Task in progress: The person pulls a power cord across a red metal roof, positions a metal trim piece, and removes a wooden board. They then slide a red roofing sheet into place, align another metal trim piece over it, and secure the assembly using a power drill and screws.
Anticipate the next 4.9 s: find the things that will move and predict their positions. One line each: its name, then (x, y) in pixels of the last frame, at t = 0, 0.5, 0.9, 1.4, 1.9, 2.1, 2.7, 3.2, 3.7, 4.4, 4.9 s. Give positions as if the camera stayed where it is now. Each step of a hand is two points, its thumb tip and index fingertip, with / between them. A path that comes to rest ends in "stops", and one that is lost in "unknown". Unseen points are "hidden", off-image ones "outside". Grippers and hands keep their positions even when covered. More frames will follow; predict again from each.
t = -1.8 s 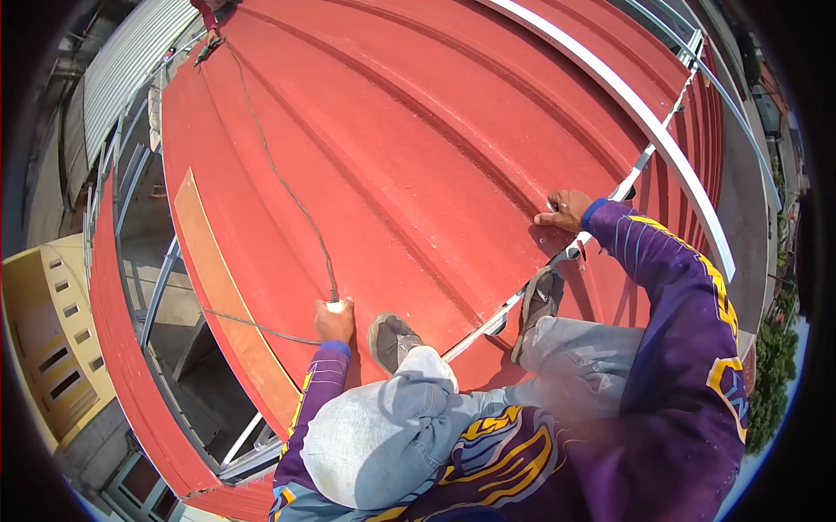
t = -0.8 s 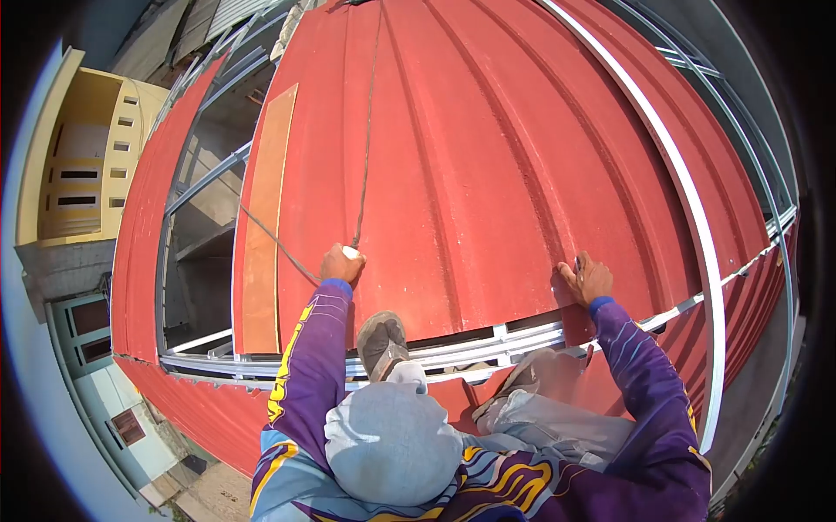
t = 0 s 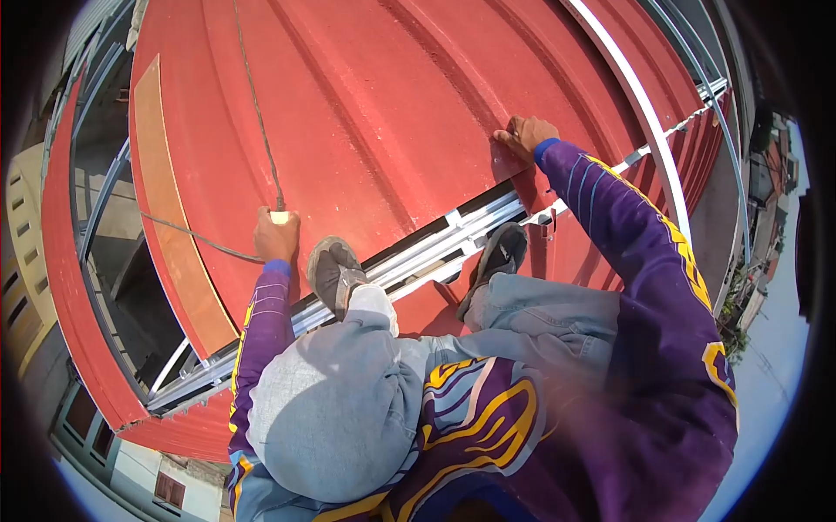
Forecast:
grey power cord with white plug socket: (280, 217) (283, 216) (284, 210) (205, 183) (242, 45) (305, 64) (308, 112) (302, 139) (395, 38) (400, 122) (399, 120)
left hand: (294, 213)/(269, 210) (294, 214)/(271, 215) (291, 213)/(267, 211) (228, 185)/(211, 188) (263, 14)/(254, 42) (274, 33)/(305, 58) (261, 116)/(307, 106) (255, 130)/(285, 161) (179, 333)/(172, 336) (275, 434)/(260, 429) (268, 412)/(261, 410)
right hand: (497, 133)/(515, 132) (497, 133)/(511, 131) (497, 142)/(517, 134) (498, 139)/(518, 128) (500, 138)/(517, 127) (499, 138)/(516, 127) (388, 157)/(369, 132) (372, 287)/(375, 275) (471, 211)/(500, 211) (411, 241)/(375, 209) (395, 237)/(372, 233)

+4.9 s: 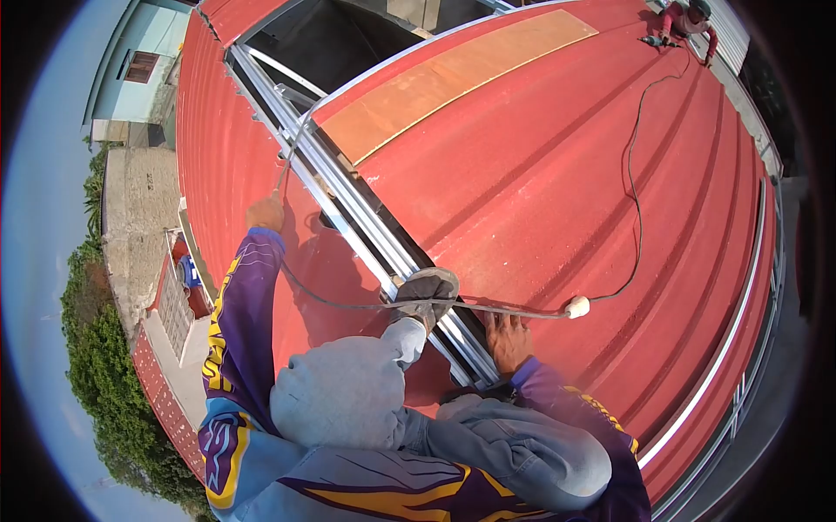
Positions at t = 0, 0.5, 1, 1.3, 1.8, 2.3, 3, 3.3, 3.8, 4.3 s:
grey power cord with white plug socket: (577, 307) (589, 306) (594, 302) (597, 299) (662, 207) (664, 203) (667, 210) (668, 214) (673, 222) (681, 246)
red ribbed metal roofing sheet: (549, 150) (549, 150) (549, 150) (549, 150) (564, 130) (540, 143) (548, 169) (550, 171) (554, 168) (601, 197)
left hand: (274, 204)/(272, 194) (295, 200)/(289, 199) (317, 195)/(312, 193) (318, 189)/(313, 188) (363, 198)/(355, 188) (423, 265)/(419, 235) (484, 297)/(477, 289) (489, 292)/(483, 287) (471, 256)/(457, 258) (457, 210)/(452, 216)
right hand: (494, 331)/(493, 309) (497, 340)/(495, 320) (501, 344)/(499, 323) (500, 345)/(497, 323) (522, 316)/(525, 304) (524, 315)/(532, 300) (515, 316)/(523, 306) (514, 317)/(519, 306) (510, 318)/(515, 306) (510, 334)/(515, 324)

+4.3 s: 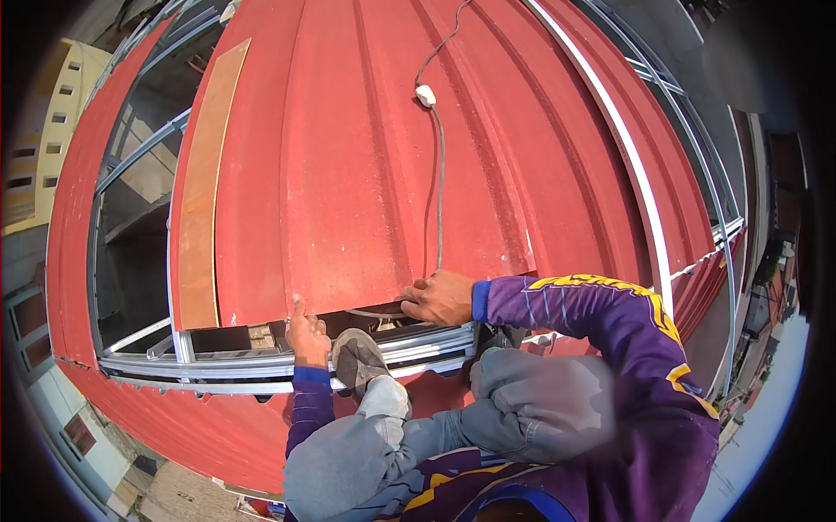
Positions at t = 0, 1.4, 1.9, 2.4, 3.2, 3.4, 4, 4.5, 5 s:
grey power cord with white plug socket: (426, 95) (472, 120) (479, 133) (492, 128) (467, 117) (485, 48) stops
red ribbed metal roofing sheet: (346, 157) (350, 179) (353, 186) (343, 166) (323, 159) (325, 167) (338, 177) (350, 183) (321, 182)
left hand: (296, 296)/(300, 301) (287, 305)/(296, 310) (283, 314)/(289, 316) (291, 311)/(288, 318) (294, 311)/(294, 326) (293, 313)/(295, 335) (284, 318)/(288, 335) (285, 325)/(290, 337) (307, 313)/(310, 326)
right hand: (417, 316)/(413, 305) (569, 264)/(573, 259) (568, 252)/(575, 246) (564, 239)/(568, 231) (500, 216)/(513, 207) (484, 212)/(500, 217) (482, 219)/(481, 215) (475, 222)/(473, 217) (472, 207)/(472, 197)

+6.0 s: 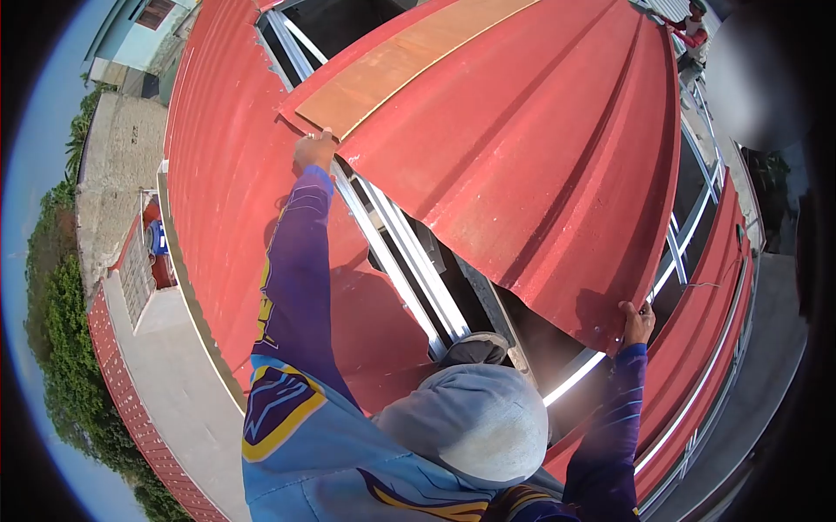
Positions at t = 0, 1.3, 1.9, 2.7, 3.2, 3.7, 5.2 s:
red ribbed metal roofing sheet: (522, 137) (575, 145) (536, 139) (537, 78) (450, 65) (441, 75) outside
long thin plywood board: (405, 55) (423, 73) (432, 95) (372, 93) (313, 127) (333, 129) (635, 235)
left hand: (330, 129)/(322, 141) (301, 175)/(297, 182) (335, 224)/(326, 227) (225, 242)/(234, 248) (176, 312)/(185, 311) (175, 327)/(184, 326) (405, 279)/(401, 281)
right hand: (624, 305)/(629, 296) (633, 282)/(631, 275) (605, 298)/(606, 296) (550, 182)/(542, 173) (408, 177)/(409, 184) (413, 188)/(416, 204) (661, 357)/(658, 343)

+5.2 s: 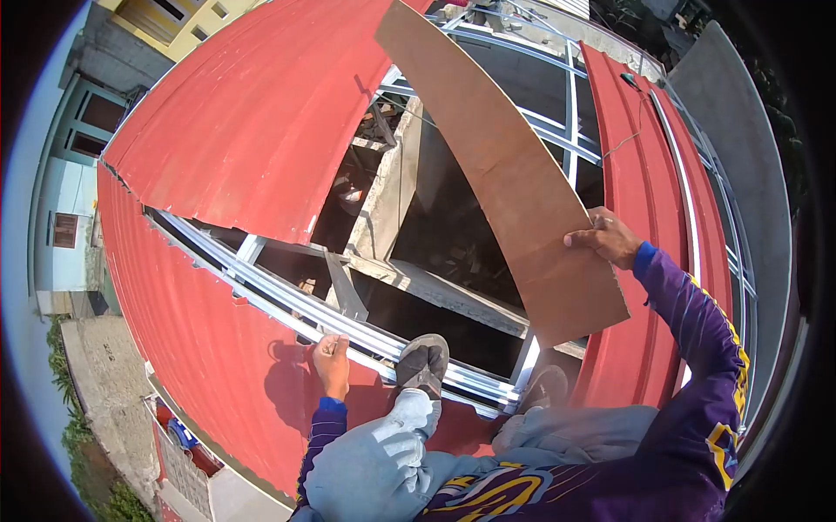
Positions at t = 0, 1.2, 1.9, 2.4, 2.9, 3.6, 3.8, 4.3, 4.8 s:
long thin plywood board: (503, 170) (624, 252) (626, 262) stops
left hand: (346, 335)/(345, 338) (381, 345)/(372, 344) stops
right hand: (570, 240)/(564, 231) (631, 344)/(635, 339) (629, 347)/(632, 344) (633, 343)/(632, 342) (630, 346)/(629, 344) (629, 353)/(629, 349) stops

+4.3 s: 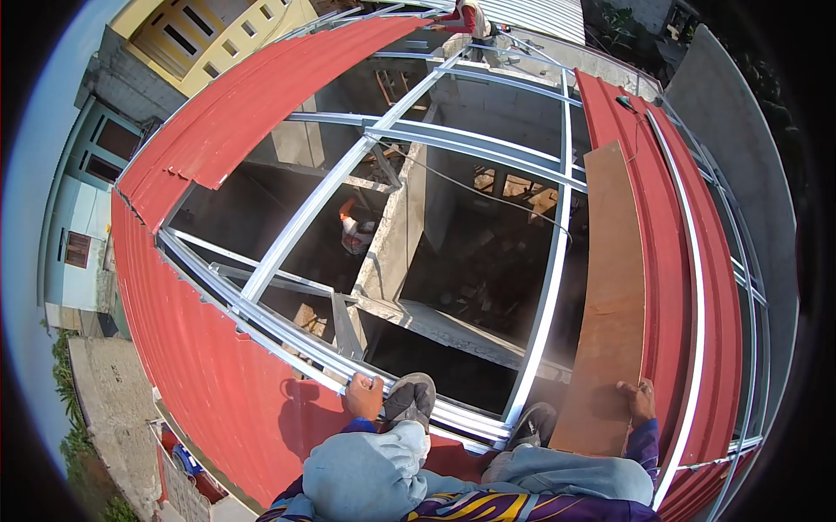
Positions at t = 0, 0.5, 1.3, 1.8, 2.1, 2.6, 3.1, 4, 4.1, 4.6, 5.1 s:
long thin plywood board: (614, 294) (612, 292) (612, 294) (612, 294) (612, 295) (629, 311) (649, 357) (658, 360) stops
bunch of long brass-coloured screws: hidden hidden hidden hidden hidden hidden (438, 294) (564, 351) (564, 359) hidden hidden
left hand: (377, 379)/(368, 386) (377, 379)/(369, 386) (377, 379)/(369, 385) (377, 379)/(368, 385) (377, 379)/(368, 386) (377, 362)/(367, 366) (451, 274)/(456, 297) (574, 319)/(577, 342) (572, 327)/(576, 349) (599, 386)/(569, 372) (602, 388)/(590, 375)
right hand: (621, 384)/(625, 382) (619, 385)/(625, 382) (620, 383)/(619, 380) (620, 383)/(620, 381) (620, 385)/(620, 380) (630, 393)/(628, 392) (642, 430)/(639, 428) (615, 364)/(604, 363) (603, 360)/(594, 359) (598, 381)/(582, 376) (586, 370)/(570, 374)

